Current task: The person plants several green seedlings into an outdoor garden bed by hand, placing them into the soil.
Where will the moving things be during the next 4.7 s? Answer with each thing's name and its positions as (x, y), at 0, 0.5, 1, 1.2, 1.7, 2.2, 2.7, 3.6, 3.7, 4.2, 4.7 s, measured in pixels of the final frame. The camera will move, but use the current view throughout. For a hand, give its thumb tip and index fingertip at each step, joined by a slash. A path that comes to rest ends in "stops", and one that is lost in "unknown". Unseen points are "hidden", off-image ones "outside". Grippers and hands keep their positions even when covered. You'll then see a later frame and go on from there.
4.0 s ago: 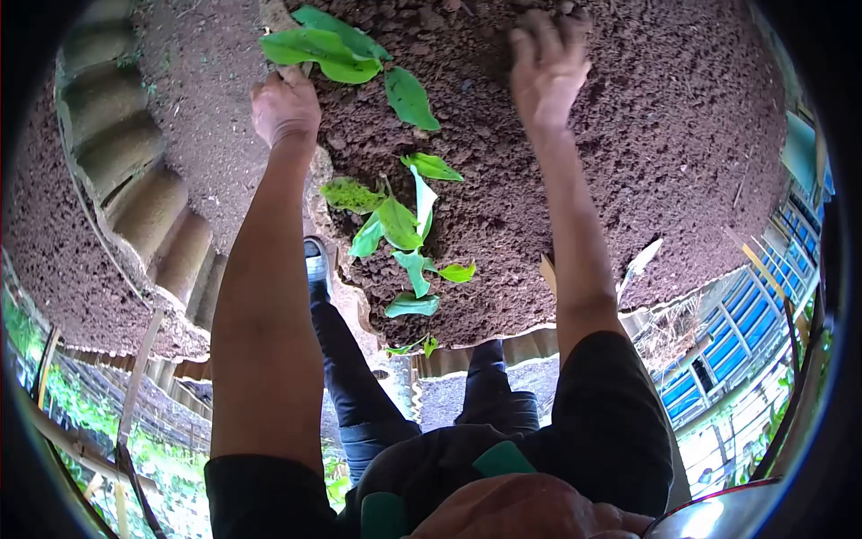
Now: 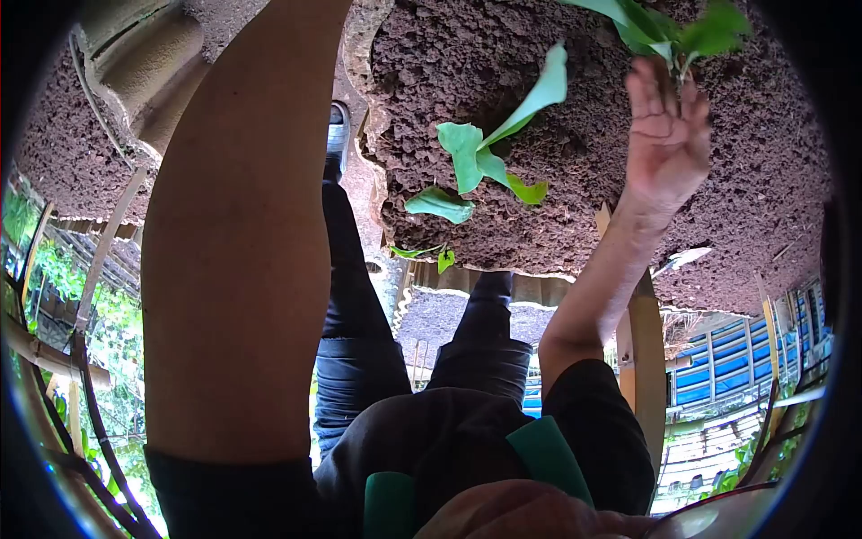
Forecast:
small narrow-leaved seedling: outside outside outside outside (454, 59) (464, 70) (463, 82) (463, 82) (463, 82) (463, 82) (392, 48)

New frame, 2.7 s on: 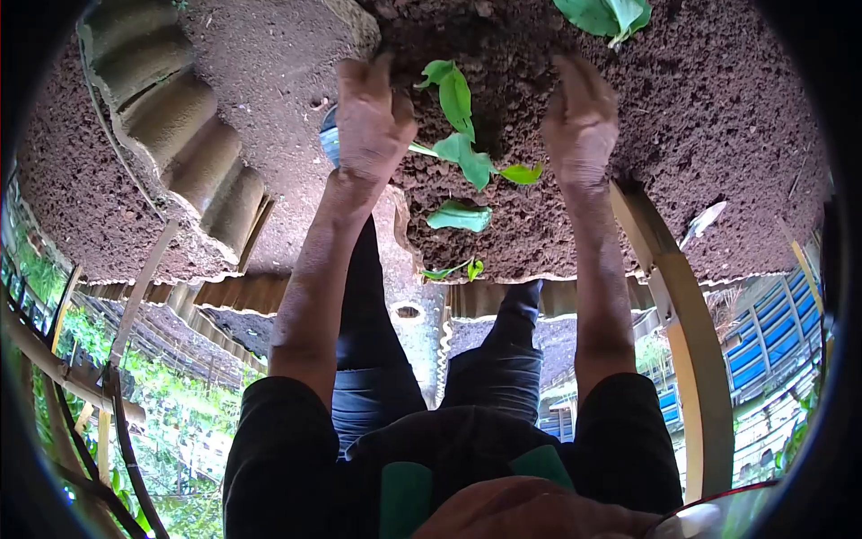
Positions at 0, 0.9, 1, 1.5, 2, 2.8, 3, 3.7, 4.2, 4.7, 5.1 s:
small narrow-leaved seedling: (451, 92) (451, 92) (451, 92) (451, 92) (385, 69) (373, 70) (375, 73) (370, 100) (384, 51) (458, 27) (397, 31)
left hand: (397, 99)/(393, 54) (419, 15)/outside (437, 43)/(426, 11) (444, 91)/(446, 64) (422, 61)/(425, 58) (408, 83)/(415, 88) (408, 84)/(414, 84) (397, 103)/(407, 100) (426, 55)/(430, 45) (461, 33)/(467, 23) (436, 43)/(437, 37)
right hand: (558, 88)/(551, 51) outside (505, 20)/outside (533, 104)/(529, 86) (529, 50)/(503, 18) (488, 69)/(487, 37) (508, 75)/(501, 45) (457, 57)/(464, 31) (454, 69)/(458, 57) (511, 103)/(526, 87) (617, 37)/(625, 29)

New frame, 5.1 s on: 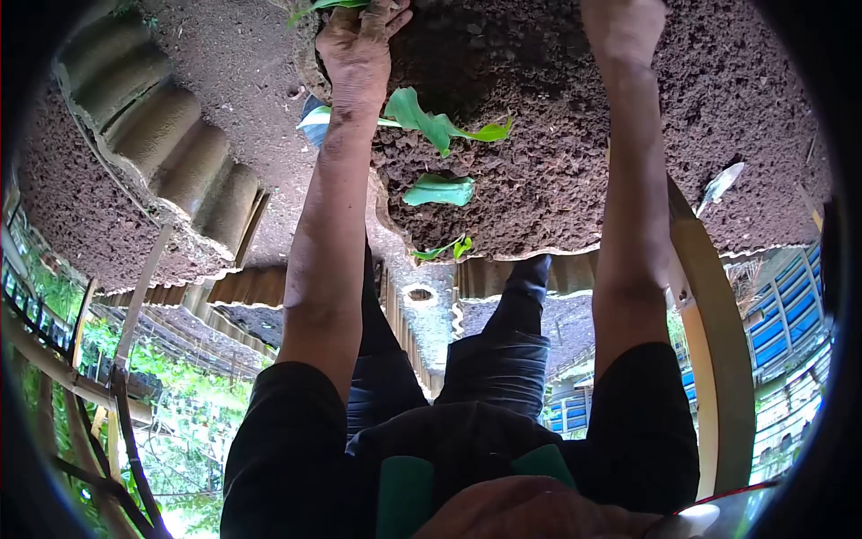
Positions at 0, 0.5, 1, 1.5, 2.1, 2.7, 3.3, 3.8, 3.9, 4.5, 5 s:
broad-leaved seedling cluster: hidden (396, 18) (355, 14) (394, 2) (404, 28) (416, 30) (417, 32) (398, 29) (399, 24) (404, 19) (406, 32)
left hand: (376, 9)/(377, 2) (388, 18)/(393, 10) (381, 4)/(386, 5) (417, 19)/(408, 26) (413, 18)/outside (411, 25)/(408, 19) (417, 31)/(418, 27) (414, 34)/(414, 34) (416, 34)/(415, 29) (427, 30)/(422, 15) (420, 29)/(398, 18)
right hand: outside (399, 14)/(395, 17) (416, 26)/(431, 12) (449, 26)/(443, 9) (448, 19)/(426, 1) (520, 44)/(541, 7) (501, 28)/outside (450, 24)/(445, 9) (432, 23)/(426, 12) outside (482, 90)/(525, 39)

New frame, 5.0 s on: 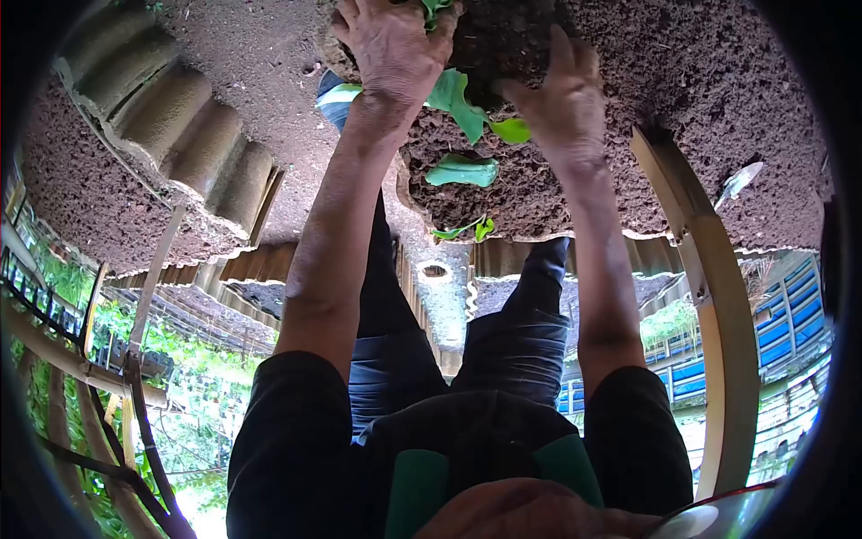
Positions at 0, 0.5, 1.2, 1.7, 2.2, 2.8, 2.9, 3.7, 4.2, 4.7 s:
tall seedling with long pale leaf: (458, 105) (458, 105) (458, 105) (458, 105) (458, 105) (458, 105) (458, 105) (446, 131) (437, 159) (460, 147)
left hand: (448, 8)/outside outside (436, 71)/(396, 24) (358, 25)/outside (380, 18)/(358, 1) (388, 157)/(404, 159) (382, 154)/(394, 157) (383, 148)/(395, 139) stops
right hand: (510, 72)/(555, 23) (442, 76)/(433, 53) outside (505, 21)/outside outside (533, 96)/(537, 75) (536, 90)/(524, 65) (462, 97)/(448, 92) (440, 114)/(407, 109) (382, 103)/(380, 89)

